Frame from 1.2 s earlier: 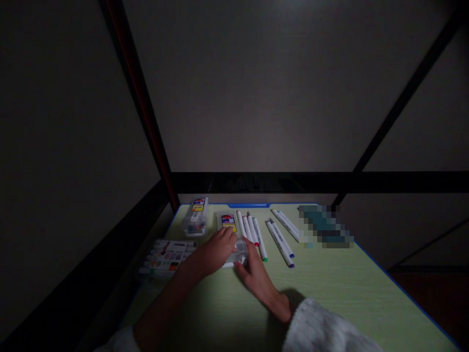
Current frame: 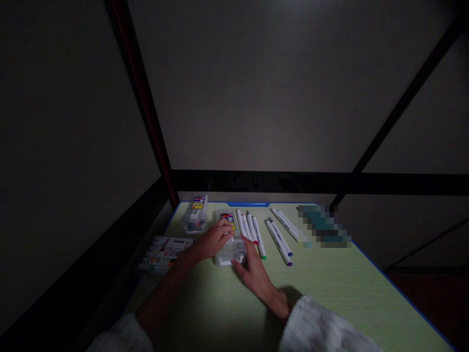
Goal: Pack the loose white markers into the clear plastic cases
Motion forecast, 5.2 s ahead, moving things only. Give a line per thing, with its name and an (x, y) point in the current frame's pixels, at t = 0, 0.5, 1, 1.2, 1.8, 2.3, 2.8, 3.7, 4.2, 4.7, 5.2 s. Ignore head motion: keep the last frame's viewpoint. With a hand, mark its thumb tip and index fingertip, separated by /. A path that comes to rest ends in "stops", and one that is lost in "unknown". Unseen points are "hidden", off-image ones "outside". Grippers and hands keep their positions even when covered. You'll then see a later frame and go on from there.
left hand: (231, 235)/(232, 241) (232, 235)/(232, 240) (231, 234)/(233, 236) (231, 234)/(232, 236) (229, 233)/(232, 235) (229, 233)/(232, 234) (229, 231)/(231, 234) (227, 227)/(228, 232) stops
right hand: (236, 260)/(237, 238) (238, 261)/(236, 237) (236, 259)/(234, 240) (237, 260)/(234, 243) (236, 262)/(234, 253) (238, 260)/(235, 259) (237, 272)/(238, 275) (231, 290)/(239, 295) stops

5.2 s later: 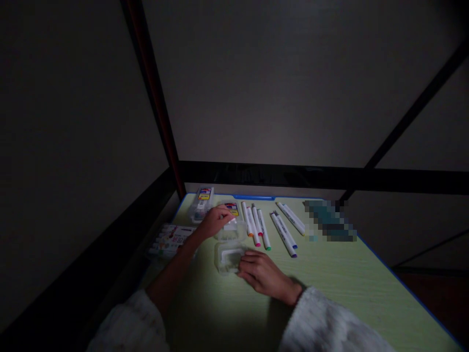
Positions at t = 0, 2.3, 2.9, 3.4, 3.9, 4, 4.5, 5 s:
white marker with orange ends: (246, 219) (246, 219) (246, 219) (249, 218) (248, 218) (249, 218) (253, 220) (255, 223)
white marker with pink ends: (253, 227) (253, 227) (253, 227) (257, 221) (257, 221) (258, 222) (264, 225) (267, 227)
white marker with red cap end: (256, 219) (256, 219) (256, 219) (260, 218) (261, 219) (262, 219) (266, 221) (268, 221)
white marker with green ends: (264, 229) (264, 229) (268, 231) (267, 227) (272, 225) (273, 225) (276, 226) (282, 229)
left hand: (233, 217)/(235, 222) (240, 263)/(243, 264) (278, 253)/(282, 237) (269, 250)/(269, 231) (264, 243)/(263, 227) (264, 244)/(263, 228) (265, 248)/(266, 232) (267, 248)/(272, 244)
right hand: (237, 275)/(245, 282) outside (293, 250)/(286, 251) (283, 248)/(277, 247) (275, 255)/(264, 238) (274, 256)/(263, 238) (273, 257)/(262, 241) (273, 257)/(266, 239)

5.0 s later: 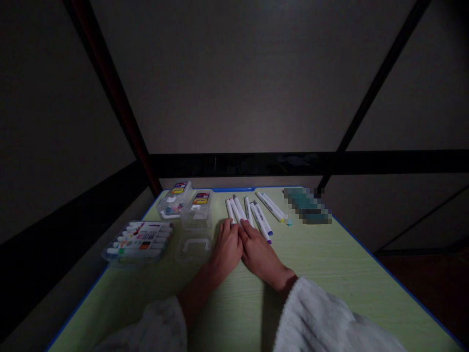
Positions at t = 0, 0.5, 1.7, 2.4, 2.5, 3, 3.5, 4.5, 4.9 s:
white marker with orange ends: (230, 213) (230, 214) (233, 212) (232, 205) (234, 205) (241, 206) (247, 212) (235, 260) (219, 235)
left hand: (236, 236)/(242, 231) (234, 235)/(238, 228) (234, 229)/(234, 220) (238, 231)/(236, 215) (238, 232)/(238, 216) (244, 234)/(246, 217) (240, 234)/(249, 223) (234, 255)/(242, 248) (218, 238)/(211, 226)
right hand: (242, 245)/(236, 226) (242, 244)/(236, 230) (238, 245)/(234, 223) (240, 240)/(237, 212) (241, 237)/(238, 212) (243, 230)/(239, 217) (245, 229)/(240, 220) (240, 239)/(229, 228) (243, 236)/(233, 232)

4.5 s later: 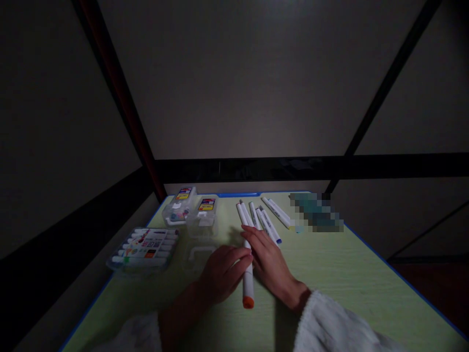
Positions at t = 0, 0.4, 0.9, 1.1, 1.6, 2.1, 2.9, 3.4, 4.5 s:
white marker with orange ends: (248, 273) (229, 244) (222, 233) (218, 235) (221, 243) (221, 249) (228, 241) (225, 237) (202, 235)
left hand: (246, 267)/(255, 259) (228, 248)/(222, 236) (204, 225)/(199, 213) (198, 220)/(195, 209) (197, 219)/(196, 219) (195, 218)/(194, 223) (197, 223)/(202, 232) (198, 221)/(202, 229) (173, 211)/(179, 223)
right hand: (250, 248)/(238, 237) (253, 245)/(243, 241) (247, 247)/(239, 237) (242, 254)/(234, 241) (238, 266)/(230, 250) (236, 267)/(229, 255) (252, 233)/(246, 245) (247, 236)/(244, 238) (222, 279)/(215, 274)

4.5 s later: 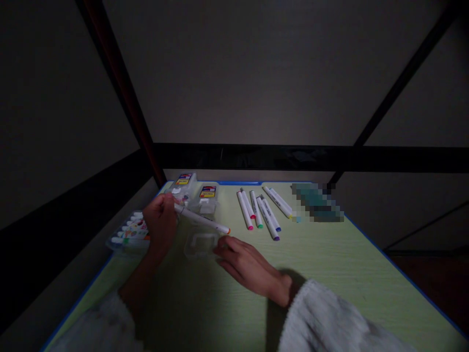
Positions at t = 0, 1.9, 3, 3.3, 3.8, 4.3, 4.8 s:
clear plastic marker case with hinged lid: (205, 213) (220, 215) stops
white marker with orange ends: (201, 220) hidden (221, 222) (222, 222) (223, 219) (225, 218) (226, 216)
right hand: (220, 263)/(213, 258) (229, 257)/(228, 264) (227, 259)/(226, 266) stops

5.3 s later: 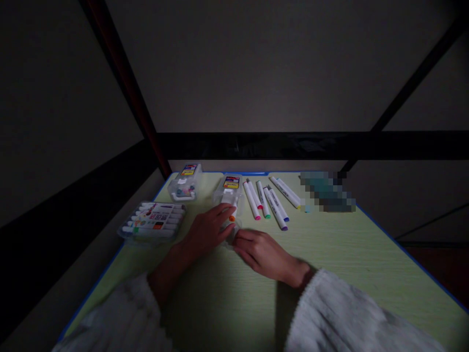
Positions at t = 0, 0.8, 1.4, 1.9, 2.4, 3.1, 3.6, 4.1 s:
right hand: (235, 249)/(234, 253) (235, 249)/(235, 254) (235, 249)/(235, 254) (236, 249)/(236, 255) (235, 249)/(235, 254) (239, 247)/(234, 248) (260, 217)/(261, 217) (255, 216)/(262, 213)

